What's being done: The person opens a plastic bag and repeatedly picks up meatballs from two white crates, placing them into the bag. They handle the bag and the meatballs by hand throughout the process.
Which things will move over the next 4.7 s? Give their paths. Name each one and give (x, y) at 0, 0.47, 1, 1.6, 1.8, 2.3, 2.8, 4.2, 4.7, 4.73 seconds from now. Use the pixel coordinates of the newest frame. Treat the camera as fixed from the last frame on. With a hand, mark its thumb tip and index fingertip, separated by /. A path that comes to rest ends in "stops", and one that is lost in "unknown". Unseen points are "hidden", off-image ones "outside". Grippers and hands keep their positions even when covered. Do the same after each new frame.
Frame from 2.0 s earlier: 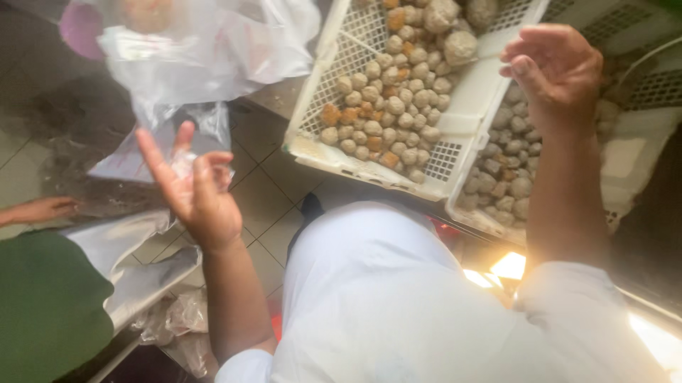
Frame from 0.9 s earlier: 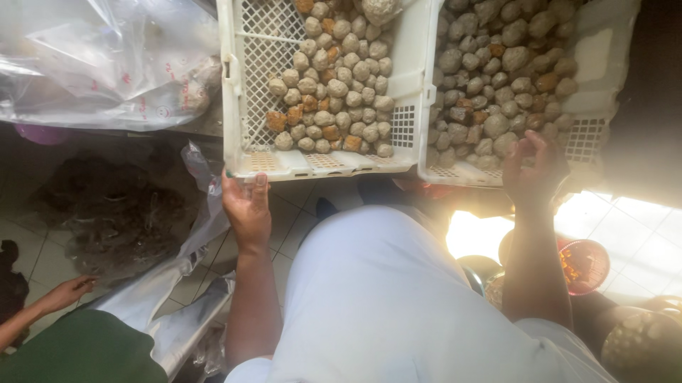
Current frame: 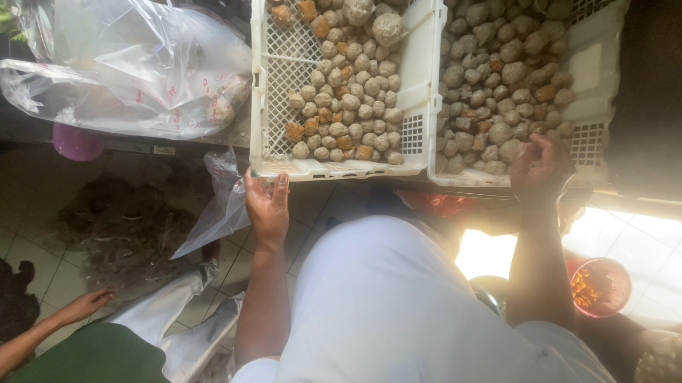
small clear plastic bag: (218, 207) (222, 205) (222, 204) (227, 201) (228, 200) (231, 197) (237, 196) (220, 201) stops
large round meatball: (358, 10) (358, 10) (358, 10) (358, 10) (358, 10) (358, 10) (358, 10) (363, 54) (368, 53) (368, 52)
right hand: (525, 146)/(532, 141) (525, 146)/(532, 140) (528, 142)/(536, 138) (524, 143)/(532, 140) (523, 147)/(532, 142) (514, 151)/(525, 142) (425, 69)/(432, 45) (391, 15)/(356, 29) (403, 12)/(362, 27) (402, 12)/(362, 26)

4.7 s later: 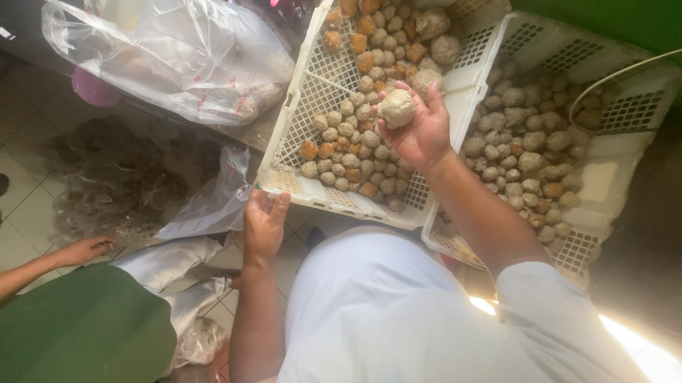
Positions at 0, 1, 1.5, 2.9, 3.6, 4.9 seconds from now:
small clear plastic bag: (216, 202) (219, 204) (221, 198) (227, 199) (223, 175) (47, 181)
large translucent plastic bag with red print: (181, 59) (181, 59) (181, 59) (181, 59) (181, 59) (159, 132)
large round meatball: (396, 107) (394, 76) stops
large grey meatball: (426, 83) (421, 95) (419, 136) stops
large grey meatball: (445, 50) (445, 50) (445, 50) (445, 50) (402, 97) (179, 124)
large lumpy meatball: (433, 23) (433, 23) (433, 23) (446, 49) stops
left hand: (287, 194)/(278, 174) (285, 195)/(277, 179) (287, 196)/(273, 173) (288, 196)/(278, 178) (201, 175)/(185, 151) (177, 187)/(173, 185)
right hand: (438, 83)/(398, 82) (425, 102)/(414, 75) (466, 36)/(469, 20) (453, 65)/(441, 51) (397, 111)/(398, 94) (189, 128)/(183, 118)

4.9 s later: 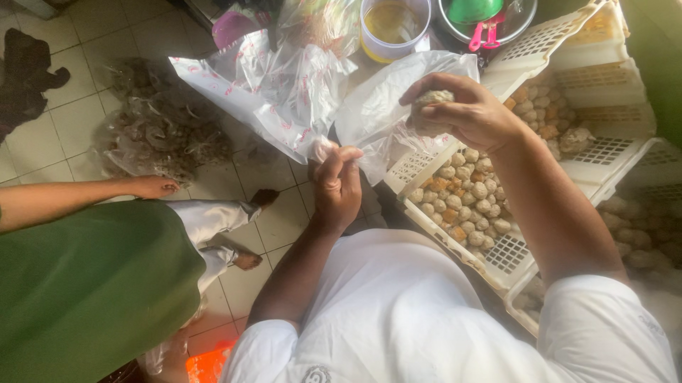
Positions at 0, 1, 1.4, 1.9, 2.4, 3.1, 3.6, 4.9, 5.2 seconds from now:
small clear plastic bag: (261, 98) (298, 152) (303, 156) (331, 127) (380, 135) (388, 133) (387, 136) (344, 254) (348, 256)
large translucent plastic bag with red print: (394, 106) (420, 108) (439, 112) (419, 109) (440, 95) (437, 93) (434, 87) (365, 91) (365, 91)
large round meatball: (554, 147) (554, 147) (554, 147) (554, 147) (544, 155) (536, 153) stops
large lumpy meatball: (575, 140) (575, 140) (575, 140) (575, 140) (575, 140) (575, 140) (587, 144) (573, 227) (385, 292)
left hand: (354, 155)/(359, 153) (364, 158)/(367, 152) (362, 168)/(364, 163) (350, 155)/(348, 149) (396, 164)/(395, 158) (407, 164)/(406, 157) (406, 162)/(404, 153) (384, 262)/(371, 229) (393, 334)/(401, 276)
right hand: (422, 115)/(404, 102) (484, 98)/(501, 71) (483, 143)/(541, 73) (631, 128)/(634, 119) (552, 166)/(567, 148) (625, 129)/(635, 115) (599, 163)/(594, 149) (626, 236)/(595, 207) (391, 287)/(365, 267)

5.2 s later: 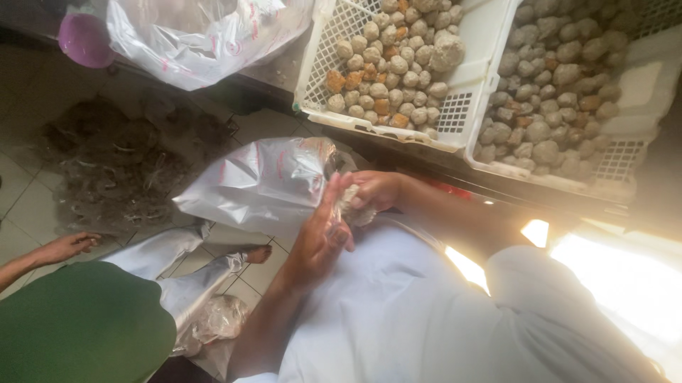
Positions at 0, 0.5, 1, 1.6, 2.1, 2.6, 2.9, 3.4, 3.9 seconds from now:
small clear plastic bag: (266, 186) (280, 180) (312, 186) (326, 139) (348, 161) (311, 165) (265, 206) (256, 246) (204, 275)
large round meatball: (426, 3) (426, 3) (426, 3) (426, 3) outside (408, 22) hidden hidden hidden
large grey meatball: (447, 51) (447, 51) (439, 47) (344, 169) hidden hidden hidden hidden hidden
left hand: (344, 229)/(336, 176) (305, 221)/(296, 174) (314, 189)/(307, 161) (359, 215)/(334, 146) (326, 205)/(315, 157) (297, 254)/(274, 179) (262, 350)/(229, 247) (190, 366)/(174, 296) (139, 376)/(143, 295)
right hand: (346, 194)/(320, 192) (321, 200)/(316, 177) (443, 54)/(430, 35) (347, 166)/(330, 164) (415, 13)/outside (395, 32)/(371, 34) (283, 218)/(269, 218) (289, 217)/(287, 213) (339, 225)/(316, 208)

